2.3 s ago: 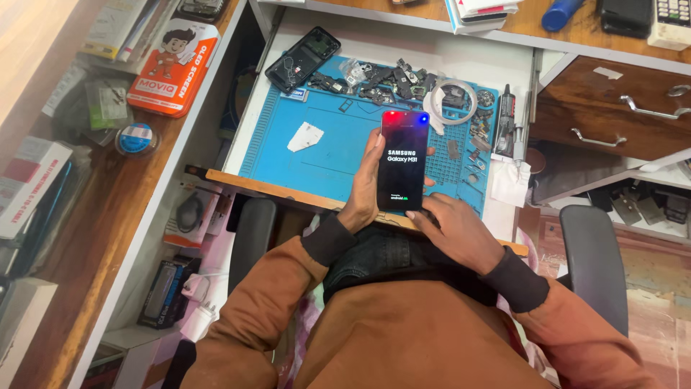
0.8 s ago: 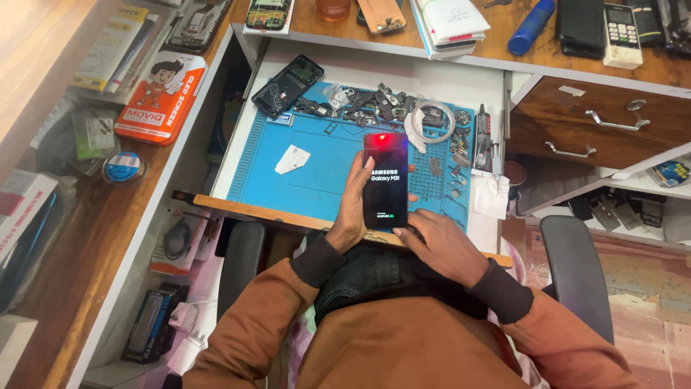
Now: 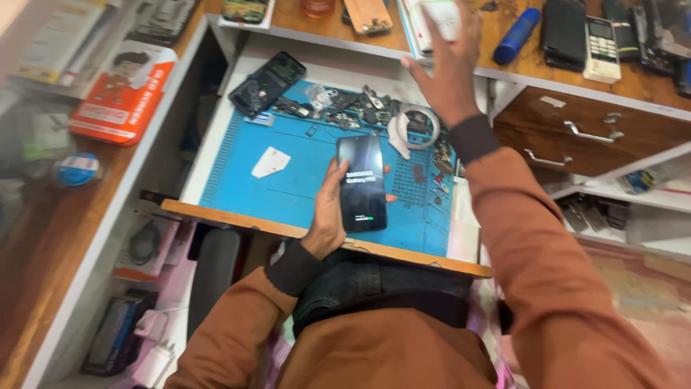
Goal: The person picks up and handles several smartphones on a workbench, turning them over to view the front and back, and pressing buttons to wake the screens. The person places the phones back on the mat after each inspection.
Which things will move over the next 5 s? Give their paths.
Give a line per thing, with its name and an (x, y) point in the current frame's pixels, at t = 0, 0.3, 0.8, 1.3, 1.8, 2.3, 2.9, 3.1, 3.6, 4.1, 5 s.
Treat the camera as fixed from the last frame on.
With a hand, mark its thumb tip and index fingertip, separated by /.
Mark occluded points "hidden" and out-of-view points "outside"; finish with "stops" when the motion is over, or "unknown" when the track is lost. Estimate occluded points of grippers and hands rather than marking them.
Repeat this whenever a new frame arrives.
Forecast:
black Samsung smartphone: (362, 184) (360, 182) (356, 182) (354, 183) (358, 186) (357, 183) (341, 175) (340, 175) (339, 175) (344, 176) (332, 187)
stack of white boxes and packets: (432, 24) (426, 18) (423, 12) (431, 33) (431, 33) (431, 33) (431, 33) (431, 33) (431, 33) hidden hidden
left hand: (344, 161)/(366, 149) (343, 159)/(363, 146) (342, 158)/(360, 148) (335, 158)/(356, 146) (342, 160)/(361, 149) (344, 162)/(360, 148) (341, 167)/(348, 152) (342, 168)/(346, 149) (355, 177)/(336, 145) (319, 158)/(336, 142) (288, 150)/(328, 149)
right hand: (405, 59)/(424, 11) (404, 41)/(406, 8) (411, 41)/outside (407, 171)/(405, 143) (410, 186)/(405, 168) (414, 177)/(410, 161) (409, 179)/(408, 161) (409, 180)/(407, 161) (391, 186)/(371, 193) (362, 216)/(352, 219) (355, 225)/(347, 226)

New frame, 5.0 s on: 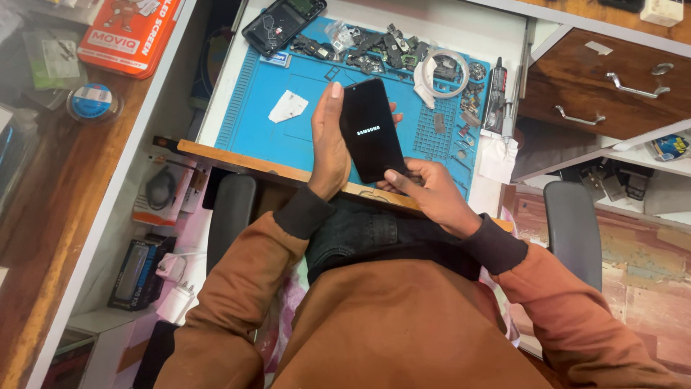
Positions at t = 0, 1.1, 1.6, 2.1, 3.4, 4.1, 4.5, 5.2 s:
black Samsung smartphone: (371, 132) (370, 131) (301, 94) (287, 88) (317, 103) (324, 105) stops
left hand: (331, 86)/(371, 90) (335, 82)/(366, 90) (263, 64)/(294, 56) (243, 59)/(276, 51) (267, 66)/(303, 63) (276, 67)/(312, 65) stops
right hand: (391, 174)/(381, 176) (386, 178)/(379, 177) (372, 224)/(364, 213) (402, 179)/(402, 174) (437, 155)/(443, 153) (456, 128)/(446, 124) (453, 128)/(438, 123) (437, 139)/(431, 125)

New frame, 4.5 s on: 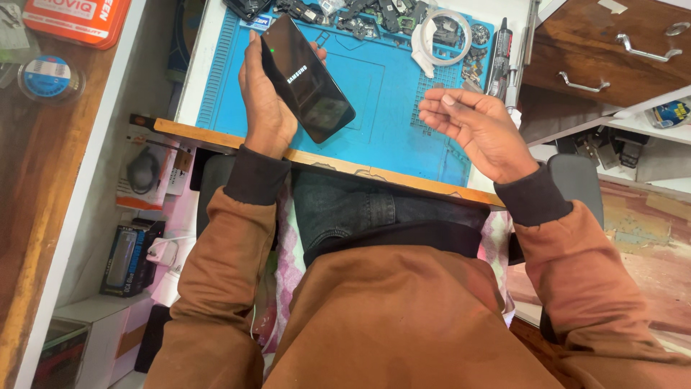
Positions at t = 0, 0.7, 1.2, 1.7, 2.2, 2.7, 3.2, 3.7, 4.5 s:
black Samsung smartphone: (307, 79) (308, 80) (309, 81) (321, 88) (357, 99) (362, 105) (361, 109) (365, 89) (358, 101)
left hand: (250, 34)/(291, 34) (250, 35)/(294, 33) (253, 34)/(299, 37) (270, 37)/(311, 41) (323, 50)/(355, 56) (356, 66)/(359, 67) (354, 66)/(358, 69) (345, 60)/(358, 33) (360, 83)/(361, 62)
right hand: (448, 101)/(431, 96) (431, 114)/(423, 98) (406, 121)/(397, 100) (407, 121)/(409, 112) (381, 156)/(381, 153) (381, 160)/(385, 161) (383, 164)/(381, 164) (392, 150)/(382, 148) (383, 151)/(373, 150)

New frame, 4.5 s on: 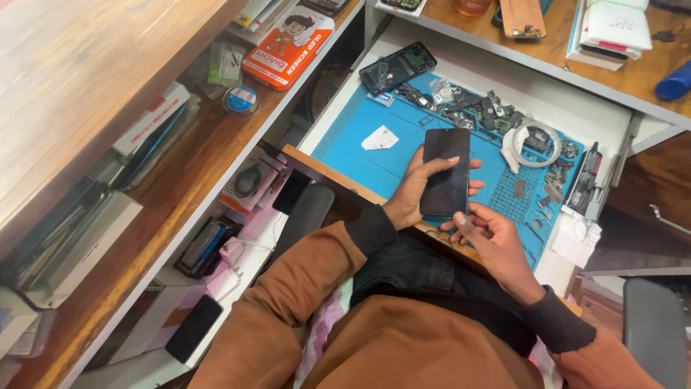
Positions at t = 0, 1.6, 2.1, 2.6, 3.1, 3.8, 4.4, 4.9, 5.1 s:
left hand: (452, 160)/(455, 145) (433, 151)/(452, 148) (434, 153)/(450, 145) (435, 152)/(461, 145) (432, 148)/(470, 150) (439, 148)/(465, 151) (440, 151)/(459, 147) stops

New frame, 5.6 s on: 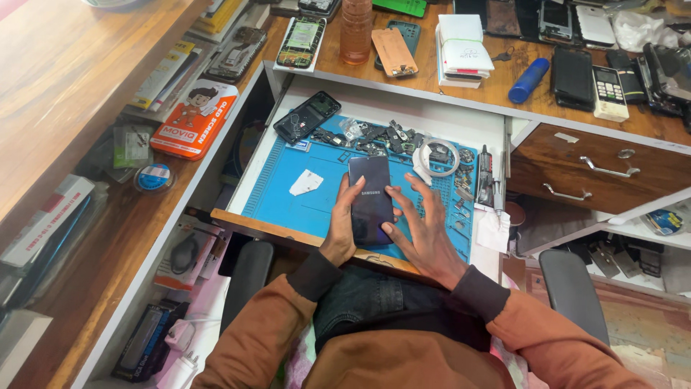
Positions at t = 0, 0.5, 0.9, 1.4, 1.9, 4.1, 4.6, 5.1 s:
black Samsung smartphone: (370, 201) (358, 187) (348, 183) (344, 182) (345, 182) (375, 195) stops
left hand: (360, 179)/(373, 167) (345, 169)/(359, 159) (334, 163)/(347, 152) (333, 162)/(343, 153) (333, 162)/(344, 154) (373, 179)/(363, 166) (364, 176)/(358, 166) (365, 176)/(350, 163)
right hand: (383, 227)/(389, 191) (427, 189)/(429, 176) (406, 216)/(410, 209) (399, 210)/(407, 206) (411, 183)/(414, 182) unknown

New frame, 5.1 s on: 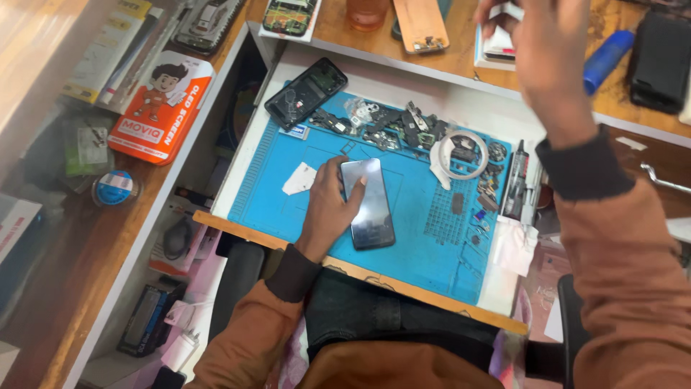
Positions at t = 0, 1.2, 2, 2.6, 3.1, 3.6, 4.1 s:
black Samsung smartphone: (368, 203) (323, 268) stops
gold Samsung smartphone: hidden (409, 229) (365, 252) (361, 245) (361, 243) (358, 231) (378, 259)
left hand: (363, 178)/(347, 159) (376, 221)/(341, 149) (373, 304)/(338, 170) (334, 291)/(326, 151) (336, 276)/(345, 158) (385, 247)/(356, 171) (393, 280)/(388, 197)

